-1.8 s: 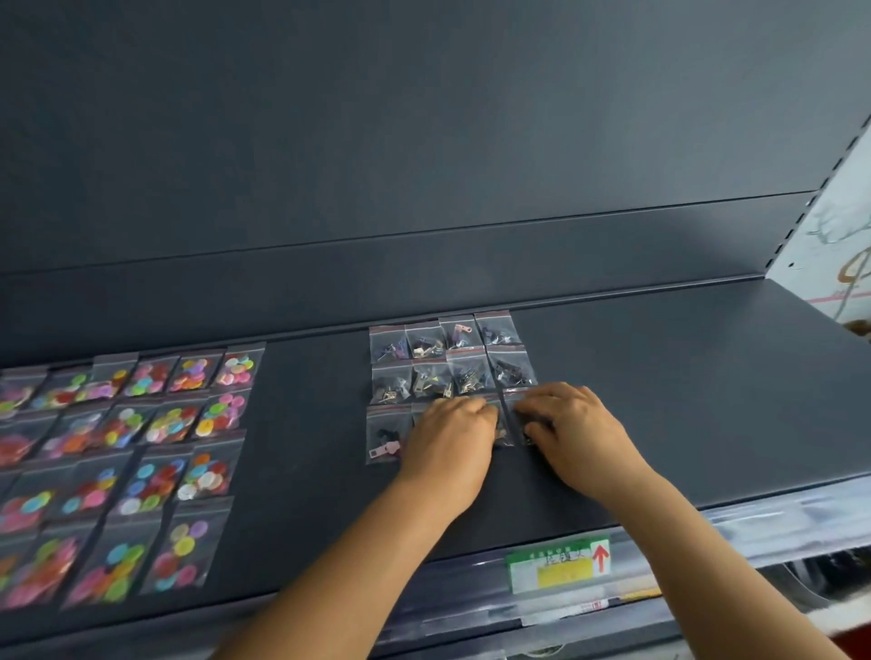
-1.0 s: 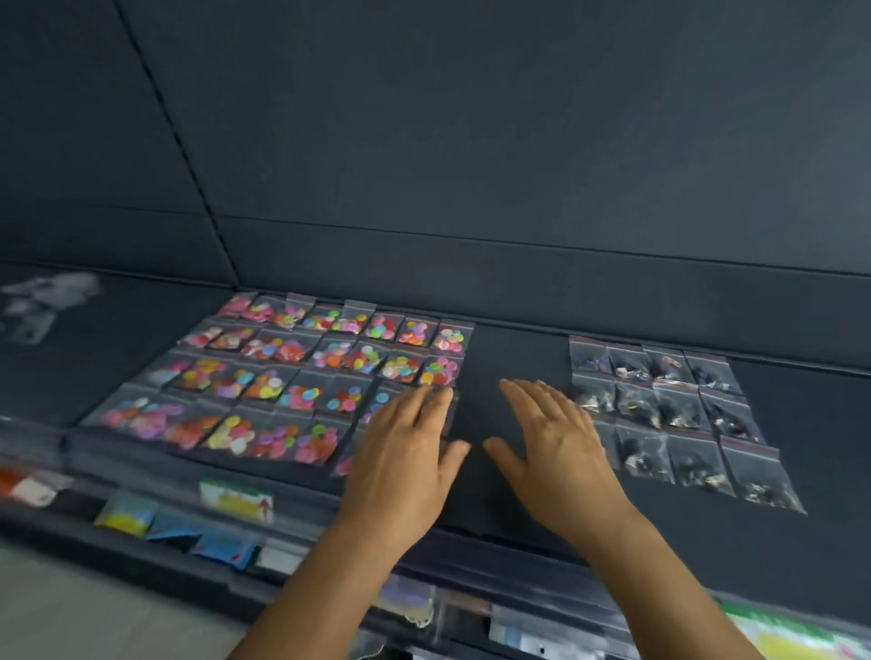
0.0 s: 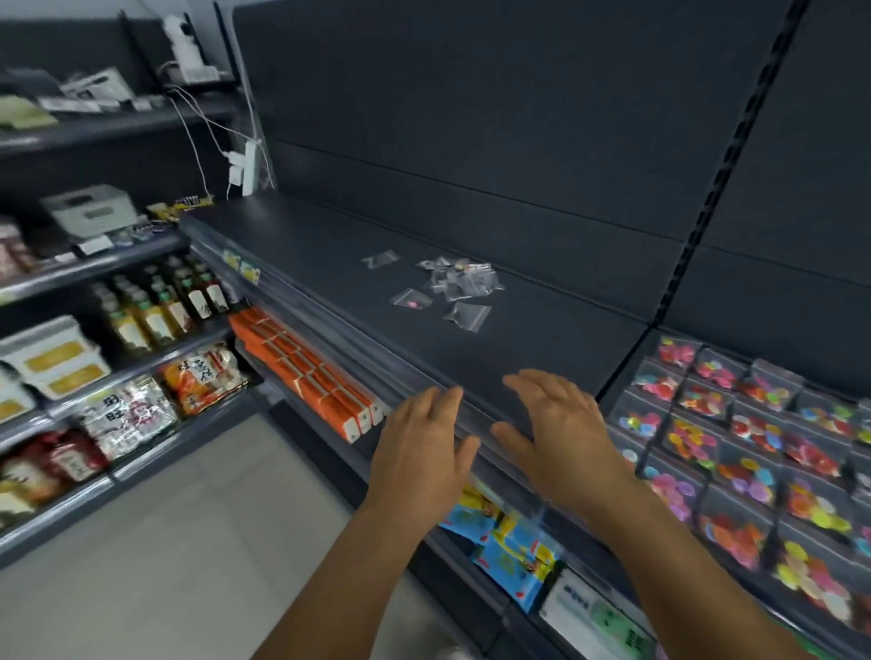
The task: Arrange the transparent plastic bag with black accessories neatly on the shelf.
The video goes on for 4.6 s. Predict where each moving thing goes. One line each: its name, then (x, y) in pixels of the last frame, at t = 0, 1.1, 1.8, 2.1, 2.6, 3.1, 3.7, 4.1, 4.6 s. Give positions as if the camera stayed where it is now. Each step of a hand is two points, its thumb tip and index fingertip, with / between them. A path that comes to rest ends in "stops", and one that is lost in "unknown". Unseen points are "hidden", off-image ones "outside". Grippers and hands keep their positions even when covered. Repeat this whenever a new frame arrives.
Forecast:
clear bag of black and pink accessories: (411, 299) (432, 315) (463, 295) (544, 324) outside outside outside outside outside
clear bag of black accessories: (468, 316) (466, 318) (487, 306) (576, 340) outside hidden hidden outside outside
left hand: (476, 425)/(457, 371) (431, 308)/(431, 294) (467, 316)/(467, 291) (549, 346)/(551, 344) outside outside outside outside outside
right hand: (492, 417)/(503, 366) (471, 319)/(491, 306) (489, 320)/(492, 310) (580, 348)/(569, 347) outside outside unknown

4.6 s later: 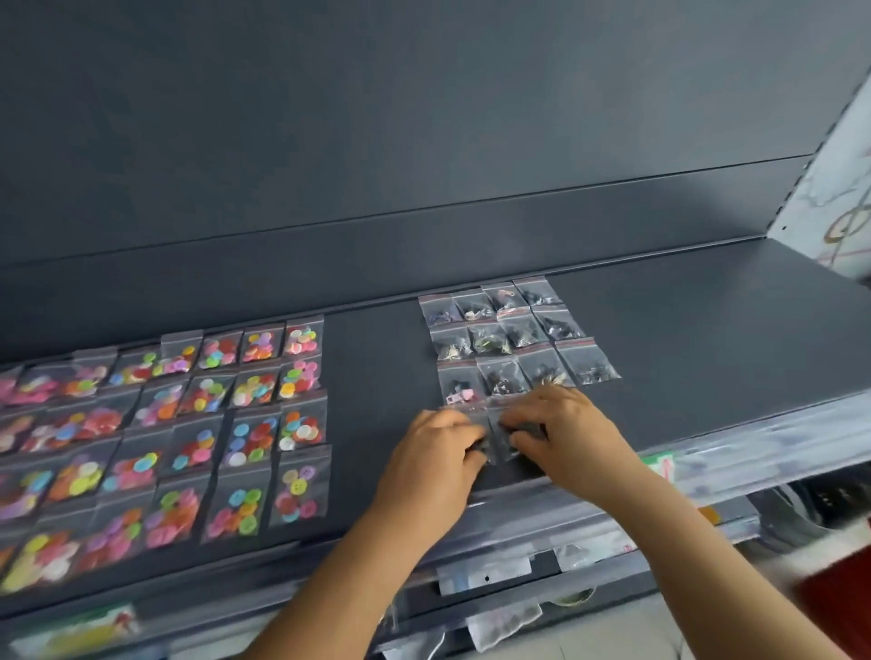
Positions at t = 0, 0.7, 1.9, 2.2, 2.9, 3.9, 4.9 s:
left hand: (484, 438)/(490, 414) (421, 442)/(401, 387) outside outside outside outside outside
right hand: (517, 434)/(510, 432) (438, 437)/(441, 383) outside outside outside outside outside

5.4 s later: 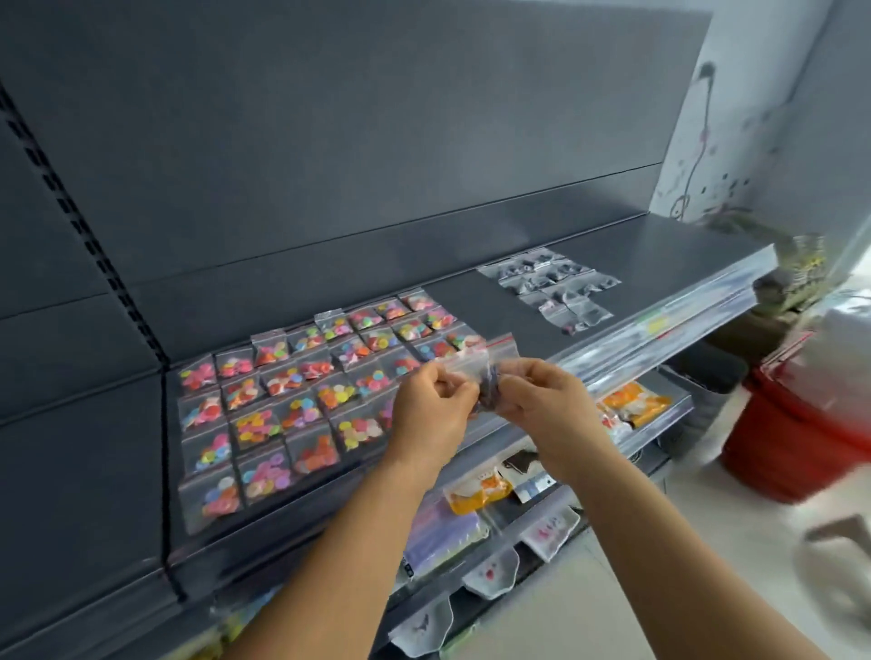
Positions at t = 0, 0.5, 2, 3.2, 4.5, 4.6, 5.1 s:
clear bag of black accessories: (467, 376) (599, 351) (607, 303) (599, 309) hidden hidden hidden
clear bag of black accessories: (498, 367) (624, 355) (621, 301) (612, 306) hidden hidden hidden
left hand: (471, 384)/(465, 388) (609, 350)/(613, 352) (617, 293)/(609, 277) (616, 297)/(591, 272) (132, 644)/(41, 620) outside outside
right hand: (500, 388)/(487, 380) (637, 347)/(630, 354) (634, 289)/(618, 276) (621, 297)/(600, 273) (133, 627)/(80, 572) (60, 647)/(4, 593) outside

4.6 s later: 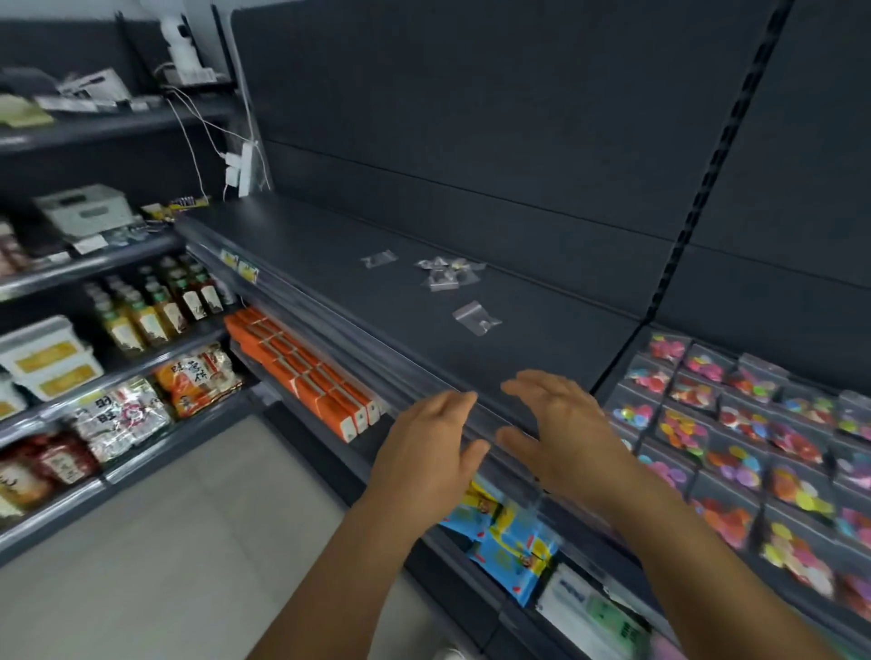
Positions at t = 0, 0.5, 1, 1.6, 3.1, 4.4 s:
clear bag of metal accessories: (476, 318) (461, 303) (466, 281) (479, 313) outside hidden
clear bag of metal accessories: hidden (435, 266) (441, 274) (456, 312) outside hidden
left hand: (488, 430)/(475, 375) (437, 304)/(436, 273) (447, 288)/(452, 273) (453, 314)/(463, 301) outside outside
right hand: (493, 424)/(497, 372) (471, 326)/(462, 308) (466, 305)/(471, 290) (483, 326)/(503, 320) outside unknown

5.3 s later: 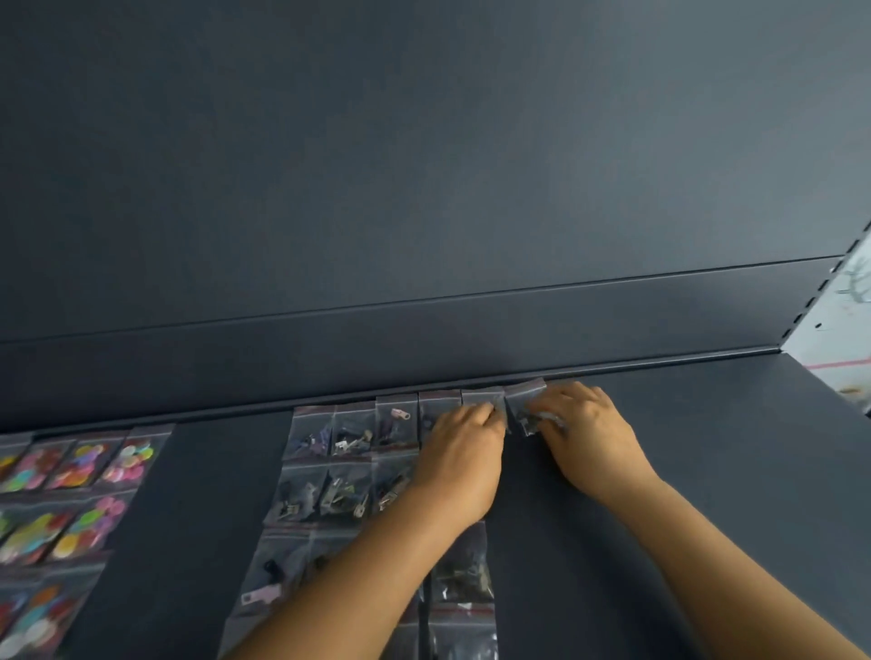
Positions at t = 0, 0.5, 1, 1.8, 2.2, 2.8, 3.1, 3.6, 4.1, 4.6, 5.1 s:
left hand: (484, 438)/(502, 398) (480, 438)/(504, 388) (439, 442)/(446, 380) outside outside outside outside outside outside outside outside
right hand: (547, 416)/(528, 408) (540, 417)/(521, 415) (475, 429)/(479, 389) outside outside outside outside outside outside outside outside

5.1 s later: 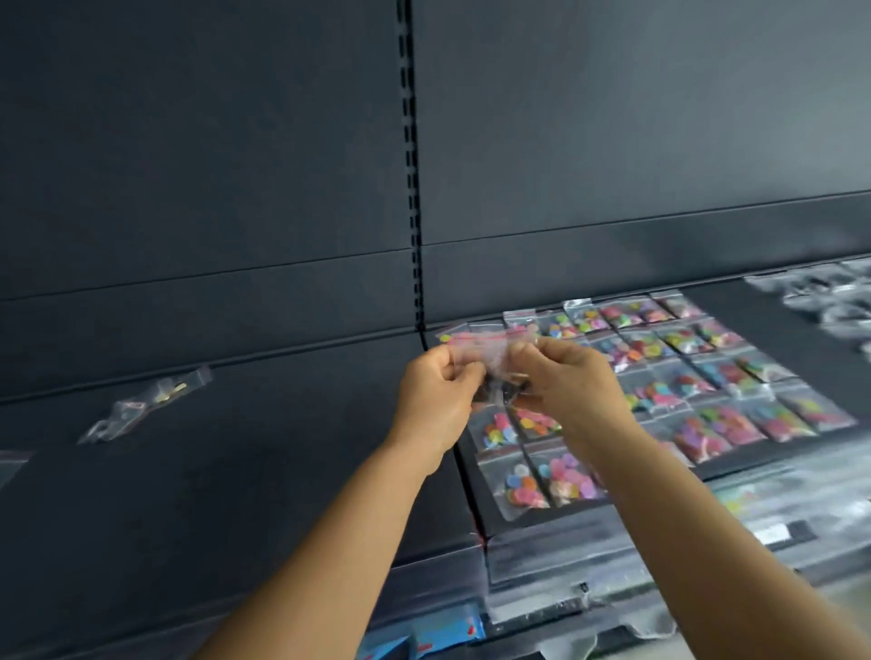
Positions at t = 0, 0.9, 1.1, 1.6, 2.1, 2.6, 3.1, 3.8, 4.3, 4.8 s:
clear bag of small metal accessories: (509, 362) outside outside outside outside outside outside outside hidden hidden
clear bag of dark accessories: (474, 362) outside outside outside outside outside outside outside hidden hidden
left hand: (476, 367)/(491, 361) outside outside outside outside outside outside outside (809, 397)/(755, 357) (623, 530)/(556, 492)
right hand: (508, 347)/(501, 365) outside outside outside outside outside outside outside (825, 387)/(781, 342) (641, 522)/(582, 462)

